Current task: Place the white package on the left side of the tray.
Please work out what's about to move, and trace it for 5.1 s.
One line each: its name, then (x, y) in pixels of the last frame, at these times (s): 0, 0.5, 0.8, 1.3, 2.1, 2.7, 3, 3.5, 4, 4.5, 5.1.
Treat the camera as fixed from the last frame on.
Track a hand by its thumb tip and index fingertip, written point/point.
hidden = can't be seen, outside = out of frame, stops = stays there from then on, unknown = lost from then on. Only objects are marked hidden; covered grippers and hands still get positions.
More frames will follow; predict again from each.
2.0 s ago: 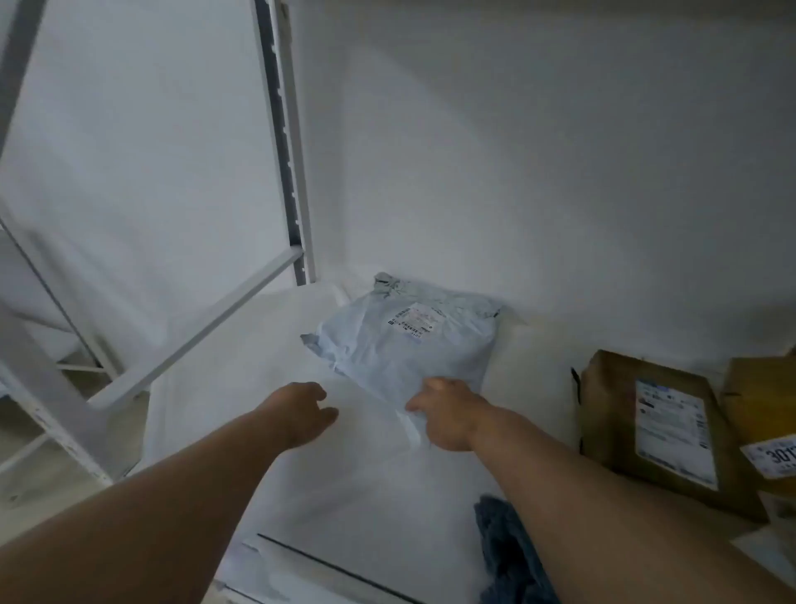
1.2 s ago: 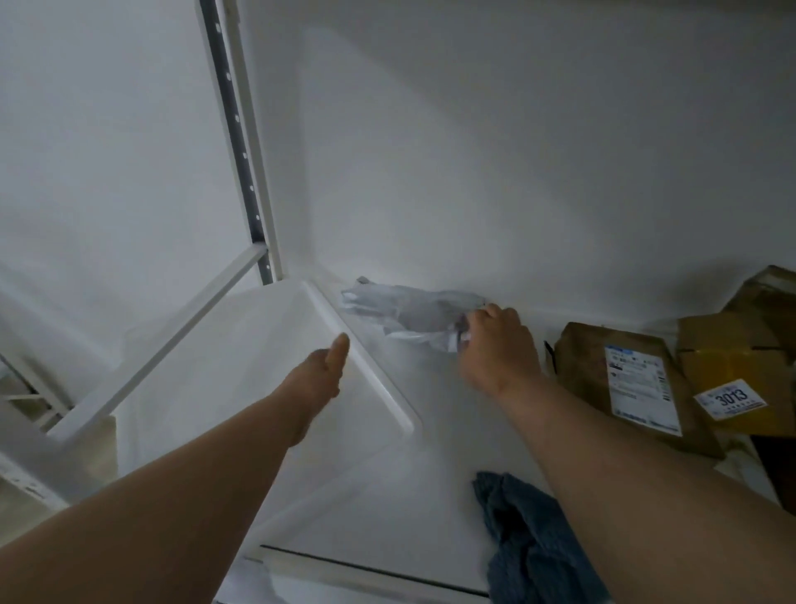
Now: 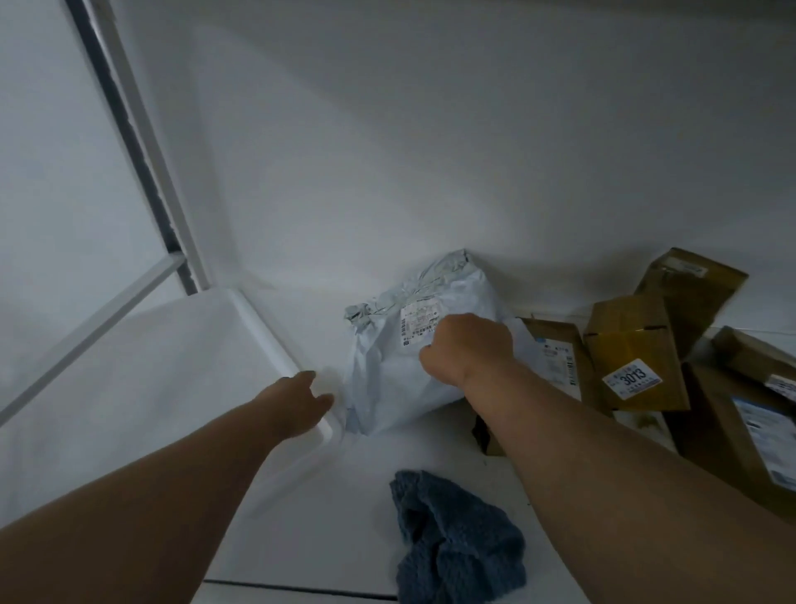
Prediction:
white plastic mailer package: (429, 342) (430, 338) (430, 338) (430, 338) (430, 338) (430, 338) (430, 338) (452, 295) (457, 296) (441, 281) (310, 368)
white plastic tray: (162, 392) (156, 424) (150, 424) (202, 418) (192, 425) (201, 415) (218, 395) (205, 474) stops
left hand: (332, 390)/(309, 368) (244, 506)/(240, 431) (246, 520)/(256, 437) (303, 525)/(336, 441) (348, 431)/(344, 402) (323, 477)/(335, 426) (330, 464)/(341, 414) (314, 476)/(336, 418) (334, 462)/(341, 417) (370, 445)/(362, 411) (255, 334)/(270, 378)
right hand: (428, 341)/(440, 345) (301, 404)/(304, 384) (327, 418)/(326, 397) (377, 393)/(372, 386) (364, 408)/(369, 391) (395, 373)/(391, 363) (433, 363)/(427, 331) (442, 363)/(431, 339) (446, 374)/(436, 361) (448, 314)/(455, 272) (377, 352)/(382, 359)

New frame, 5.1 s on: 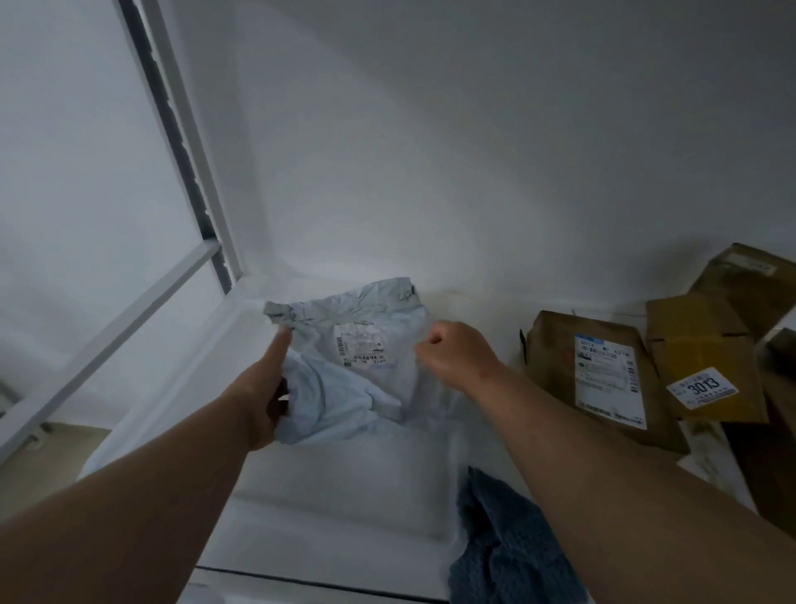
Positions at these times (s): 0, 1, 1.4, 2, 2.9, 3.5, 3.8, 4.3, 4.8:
white plastic mailer package: (358, 364) (341, 354) (303, 376) (293, 414) (290, 398) (273, 392) (264, 381) (261, 374) (259, 348)
white plastic tray: (317, 461) (317, 461) (317, 461) (317, 461) (317, 461) (371, 422) (384, 400) (390, 397) (396, 357)
blue cloth: (510, 545) (510, 545) (510, 545) (510, 545) (510, 545) (510, 545) (510, 545) (510, 545) (491, 572)
left hand: (299, 326)/(310, 371) (270, 377)/(280, 350) (205, 383)/(199, 370) (180, 394)/(181, 348) (233, 374)/(232, 324) (341, 443)/(348, 383) (346, 425)/(348, 368) (351, 411)/(351, 351) (406, 453)/(413, 400)
right hand: (422, 348)/(428, 355) (400, 346)/(416, 334) (365, 363)/(385, 345) (342, 412)/(357, 390) (343, 377)/(383, 342) (435, 412)/(449, 412) (435, 392)/(447, 375) (435, 408)/(445, 387) (484, 496)/(491, 453)

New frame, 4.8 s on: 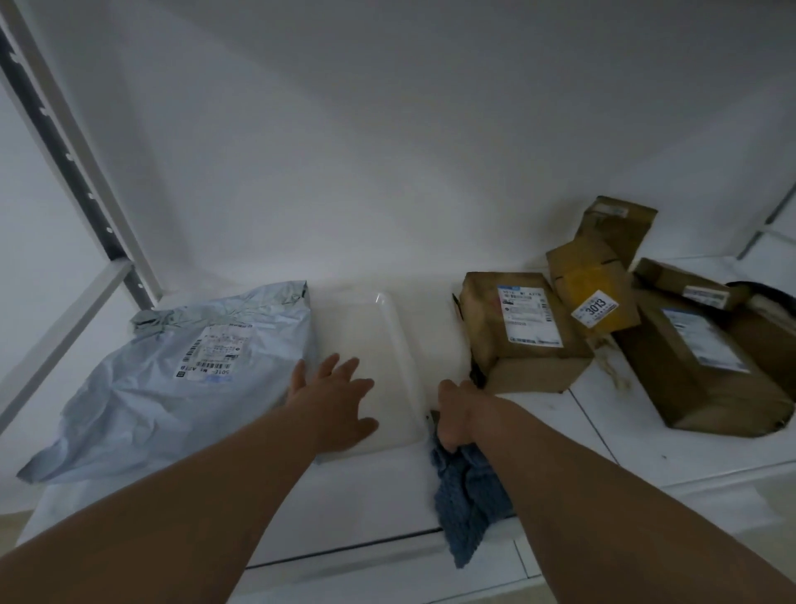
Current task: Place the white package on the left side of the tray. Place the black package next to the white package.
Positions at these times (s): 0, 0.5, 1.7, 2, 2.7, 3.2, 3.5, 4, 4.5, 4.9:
blue cloth: (470, 492) (533, 471) hidden hidden hidden (505, 460) stops
black plastic mailer package: (769, 299) (769, 299) outside outside (702, 277) (628, 292) (585, 280) (552, 276) (548, 285) (558, 273)
left hand: (378, 417)/(374, 371) (482, 383)/(467, 352) (755, 292)/(747, 276) (763, 294)/(754, 297) (753, 256)/(738, 253) (689, 283)/(684, 250) (679, 280)/(669, 248) (550, 241)/(553, 229) (550, 239)/(548, 239) (570, 246)/(558, 246)
right hand: (451, 437)/(450, 402) (518, 433)/(520, 440) outside outside (794, 308)/(792, 308) (718, 273)/(695, 287) (680, 279)/(653, 288) (667, 261)/(653, 243) (650, 271)/(634, 248) (668, 239)/(654, 233)

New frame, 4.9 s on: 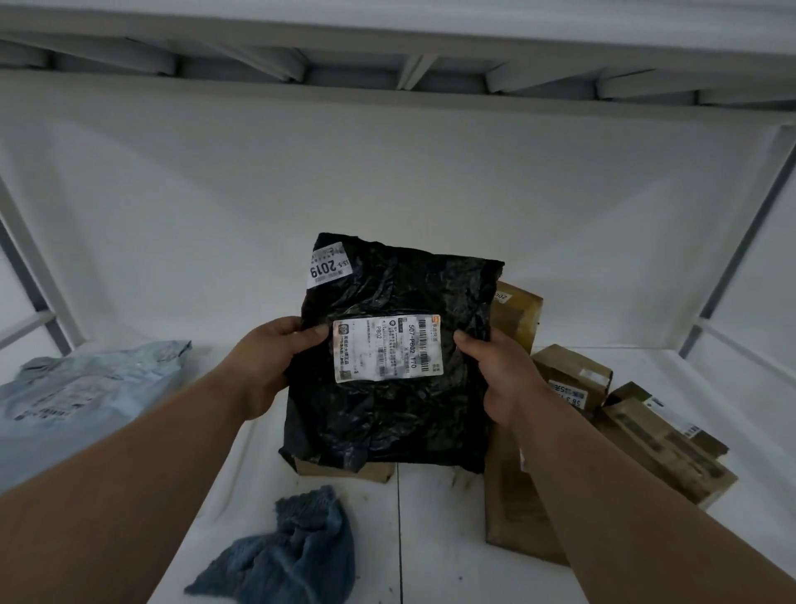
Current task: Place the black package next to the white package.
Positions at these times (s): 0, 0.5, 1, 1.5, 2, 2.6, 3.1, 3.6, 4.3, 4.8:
black plastic mailer package: (392, 355) (376, 345) (348, 346) (340, 354) (333, 345) (323, 340) (321, 348) (340, 368) (233, 345) (124, 403)
left hand: (329, 332)/(334, 331) (315, 341)/(331, 334) (301, 288)/(310, 302) (255, 315)/(252, 318) (269, 320)/(274, 318) (258, 309)/(263, 311) (253, 310)/(263, 308) (301, 281)/(299, 282) (180, 374)/(195, 365) (67, 413)/(77, 388)
right hand: (451, 331)/(447, 324) (483, 318)/(506, 303) (396, 277)/(420, 266) (413, 295)/(412, 297) (428, 299)/(419, 304) (415, 327)/(410, 314) (421, 341)/(433, 312) (384, 299)/(389, 302) (314, 298)/(311, 307) (222, 406)/(228, 373)

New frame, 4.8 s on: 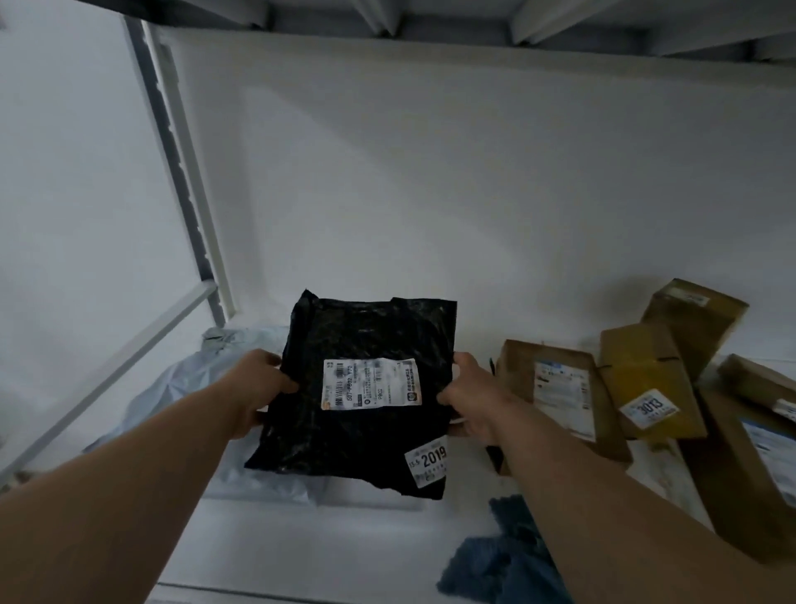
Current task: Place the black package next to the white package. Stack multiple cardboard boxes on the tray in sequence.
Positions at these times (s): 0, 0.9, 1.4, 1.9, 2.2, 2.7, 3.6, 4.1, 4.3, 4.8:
black plastic mailer package: (363, 389) (361, 401) (360, 408) (367, 402) (363, 400) (364, 389) (339, 380) stops
left hand: (295, 391)/(291, 365) (316, 399)/(304, 376) (327, 409)/(313, 364) (339, 401)/(325, 361) (344, 398)/(326, 356) (349, 396)/(325, 348) (510, 401)/(469, 382) (549, 414)/(516, 419) (548, 418)/(523, 425) (548, 405)/(498, 380)
right hand: (441, 398)/(435, 362) (395, 418)/(403, 415) (376, 433)/(394, 388) (390, 405)/(396, 381) (372, 465)/(381, 396) (385, 428)/(393, 382) (600, 401)/(604, 420) (623, 427)/(612, 431) (612, 433)/(598, 434) (606, 430)/(599, 420)

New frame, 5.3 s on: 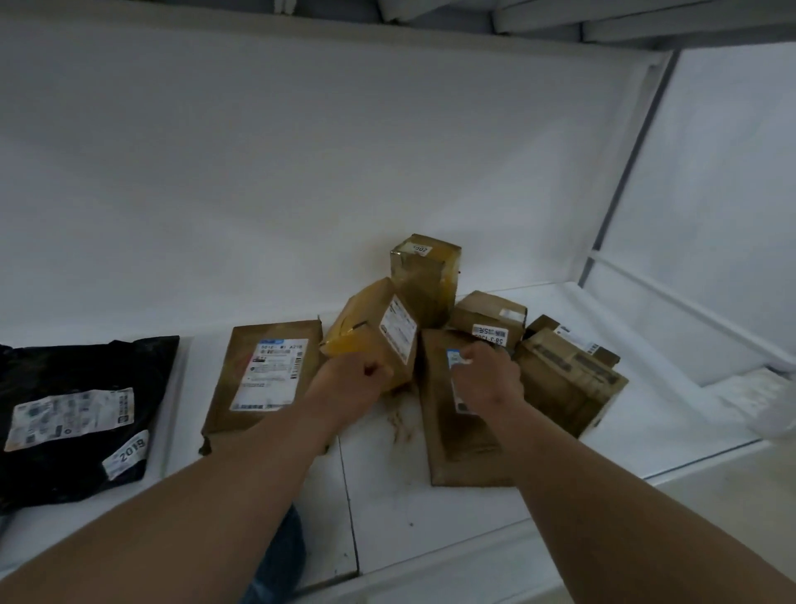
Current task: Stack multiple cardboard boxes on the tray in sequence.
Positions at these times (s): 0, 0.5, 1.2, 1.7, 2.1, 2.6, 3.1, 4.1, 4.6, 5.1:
long cardboard box with 3004 sticker: (463, 411) (456, 407) (471, 405) (435, 330) (362, 315) (328, 292) (329, 272) (252, 301) (272, 328) (285, 315)
left hand: (388, 364)/(386, 383) (449, 408)/(438, 404) (454, 395)/(441, 397) (368, 396)/(370, 349) (244, 385)/(261, 330) (213, 339)/(209, 303) (225, 324)/(242, 318) (227, 296)/(209, 301) (205, 290)/(200, 312) (190, 301)/(214, 305)
right hand: (457, 361)/(460, 356) (486, 405)/(495, 403) (501, 386)/(503, 395) (453, 374)/(458, 346) (343, 359)/(357, 311) (280, 336)/(326, 279) (303, 295)/(312, 286) (260, 316)/(294, 328) (310, 305)/(305, 326) (333, 310)/(321, 317)

